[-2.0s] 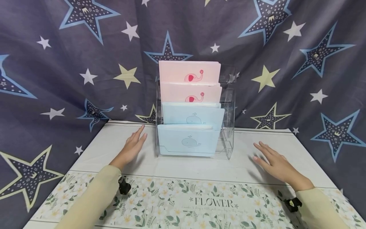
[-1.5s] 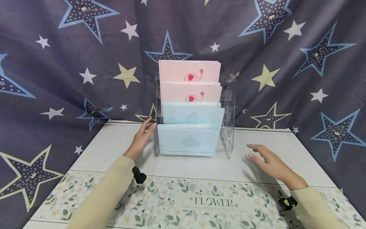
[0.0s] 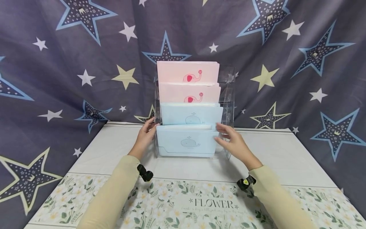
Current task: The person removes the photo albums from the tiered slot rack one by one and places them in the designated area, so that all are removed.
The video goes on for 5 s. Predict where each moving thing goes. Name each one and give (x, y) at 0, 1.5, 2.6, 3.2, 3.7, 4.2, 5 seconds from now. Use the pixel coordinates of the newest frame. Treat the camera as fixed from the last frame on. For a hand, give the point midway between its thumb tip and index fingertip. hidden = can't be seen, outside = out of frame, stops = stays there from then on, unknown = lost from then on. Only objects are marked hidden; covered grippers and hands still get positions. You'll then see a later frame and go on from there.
blue whale photo album: (187, 141) (187, 142) (198, 132) (223, 125) (255, 121) (277, 120) (270, 135)
right hand: (212, 130) (200, 141) (213, 130) (239, 122) (273, 118) (297, 118) (286, 131)

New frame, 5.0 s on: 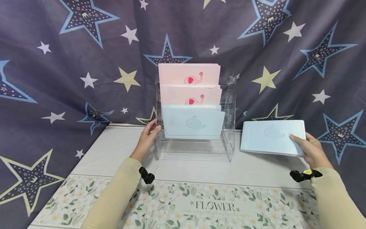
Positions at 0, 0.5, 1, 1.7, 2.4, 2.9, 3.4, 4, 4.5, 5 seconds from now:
blue whale photo album: (272, 137) (268, 143) stops
right hand: (288, 133) (289, 143) (293, 145) (293, 147) (291, 139) (278, 126) (255, 112) (226, 116) (218, 118) (214, 119)

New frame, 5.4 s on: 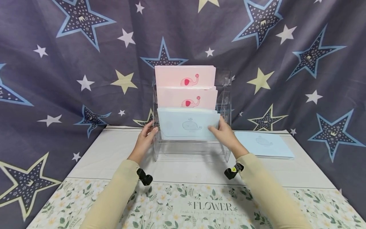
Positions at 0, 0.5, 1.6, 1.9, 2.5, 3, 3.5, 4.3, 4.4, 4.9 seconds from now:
blue whale photo album: (189, 125) (186, 125) (184, 125) (184, 125) (184, 125) (184, 123) (191, 117) (214, 115) (216, 115) (231, 116)
right hand: (207, 120) (201, 121) (196, 123) (197, 123) (197, 122) (199, 121) (206, 116) (227, 113) (231, 113) (245, 114)

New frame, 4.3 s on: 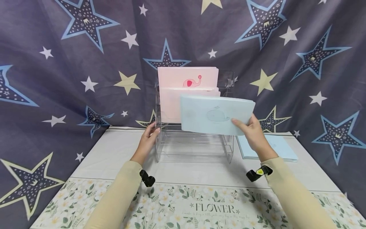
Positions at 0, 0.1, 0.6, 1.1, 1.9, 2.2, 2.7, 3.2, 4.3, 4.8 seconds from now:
blue whale photo album: (216, 116) (219, 116) (234, 118) (248, 122) (275, 138) (285, 149) (289, 166) (287, 176) hidden hidden
right hand: (230, 114) (233, 114) (248, 115) (264, 119) (295, 129) (303, 138) (301, 150) (301, 166) unknown

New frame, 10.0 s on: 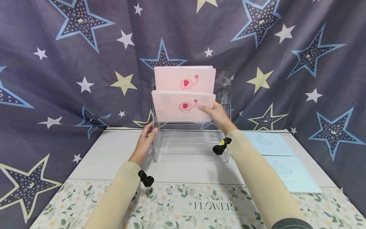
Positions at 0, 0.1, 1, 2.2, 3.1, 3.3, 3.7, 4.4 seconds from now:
pink elephant photo album: (184, 106) (184, 106) (190, 97) (203, 113) (216, 142) (218, 152) (219, 170) (215, 180)
right hand: (195, 104) (195, 104) (203, 95) (218, 106) (228, 131) (230, 140) (227, 156) (226, 165)

